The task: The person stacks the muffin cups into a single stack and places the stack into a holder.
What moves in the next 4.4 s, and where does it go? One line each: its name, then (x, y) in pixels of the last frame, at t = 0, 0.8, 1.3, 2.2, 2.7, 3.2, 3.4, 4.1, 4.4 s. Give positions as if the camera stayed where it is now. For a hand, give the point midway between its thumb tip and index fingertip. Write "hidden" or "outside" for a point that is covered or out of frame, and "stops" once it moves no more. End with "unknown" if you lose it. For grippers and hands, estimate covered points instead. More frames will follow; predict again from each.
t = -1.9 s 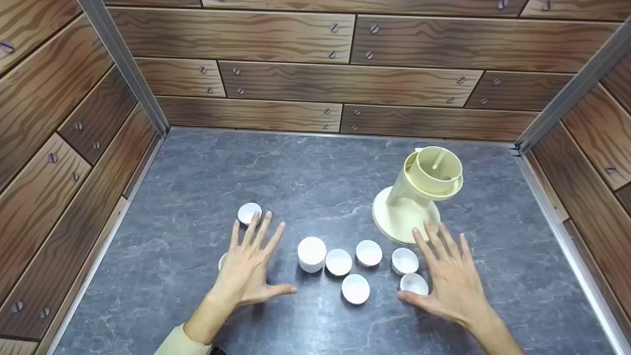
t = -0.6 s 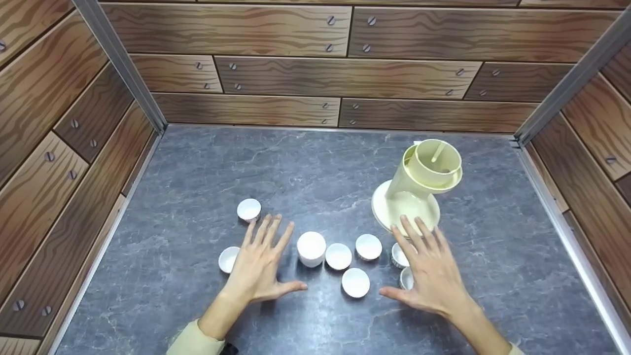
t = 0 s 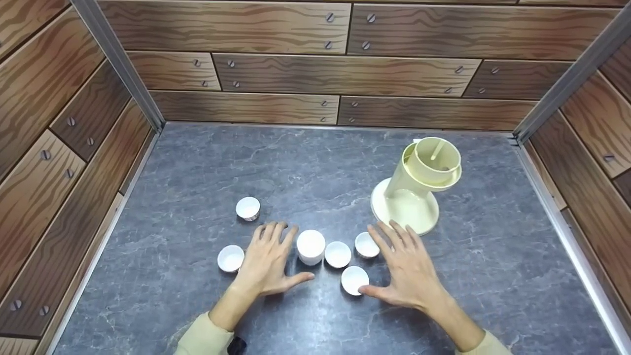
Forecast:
right hand: (372, 260) (356, 263) (349, 258) (346, 257) (346, 256) (347, 256) (348, 255) stops

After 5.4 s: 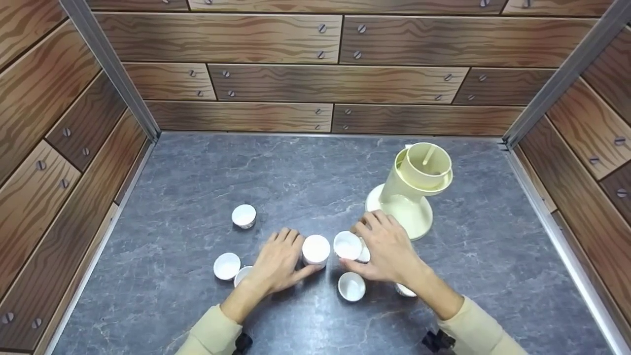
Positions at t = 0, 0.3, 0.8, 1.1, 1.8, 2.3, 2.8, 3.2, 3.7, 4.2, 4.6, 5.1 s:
white muffin cup: (347, 246) (345, 243) (339, 240) (337, 241) (333, 244) (330, 247) stops
right hand: (356, 249) (354, 246) (347, 243) (345, 244) (341, 247) (337, 249) (336, 250) (334, 251) (334, 251) (334, 252) (336, 252) (345, 256)

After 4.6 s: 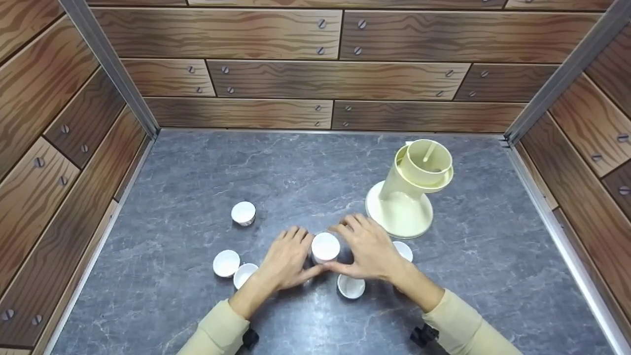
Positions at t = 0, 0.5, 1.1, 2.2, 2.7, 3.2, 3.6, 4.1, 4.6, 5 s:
white muffin cup: (351, 285) (351, 285) (351, 285) (351, 285) (351, 285) (351, 286) (351, 286) (352, 281) (358, 271) (360, 264)
right hand: (336, 249) (344, 253) (354, 267) (359, 285) (359, 287) (359, 288) (359, 288) (361, 283) (366, 274) (369, 267)

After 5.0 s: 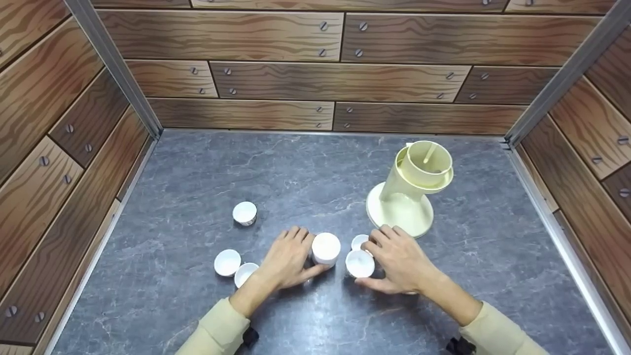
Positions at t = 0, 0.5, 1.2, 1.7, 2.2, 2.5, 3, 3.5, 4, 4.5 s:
white muffin cup: (360, 264) (360, 256) (356, 243) (346, 237) (340, 238) (336, 240) (331, 243) (329, 243) stops
right hand: (369, 267) (368, 259) (364, 247) (356, 242) (349, 243) (345, 244) (340, 246) stops

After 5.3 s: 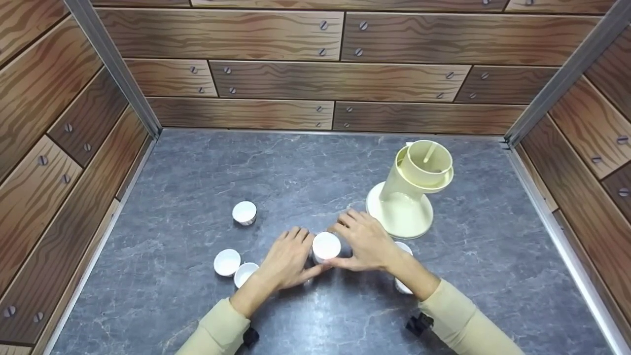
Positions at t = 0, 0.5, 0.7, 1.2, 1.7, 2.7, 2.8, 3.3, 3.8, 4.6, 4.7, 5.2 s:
right hand: (336, 250) (343, 246) (350, 246) (360, 248) (366, 248) (370, 248) (370, 249) (373, 249) (374, 250) (372, 247) stops

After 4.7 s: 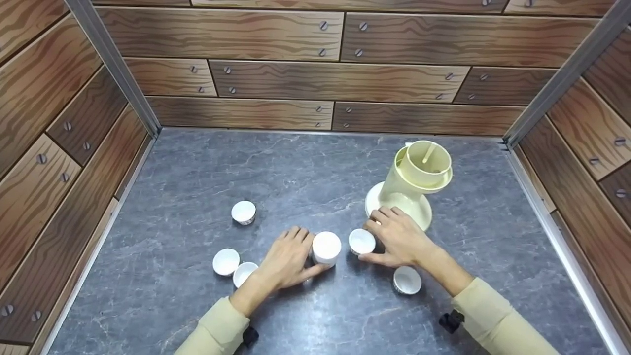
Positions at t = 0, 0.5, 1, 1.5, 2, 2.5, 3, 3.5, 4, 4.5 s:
white muffin cup: (362, 243) (361, 238) (360, 236) (352, 236) (343, 237) (339, 238) (334, 240) (330, 243) stops
right hand: (371, 246) (369, 242) (369, 241) (361, 241) (353, 242) (348, 242) (343, 244) (340, 247) stops

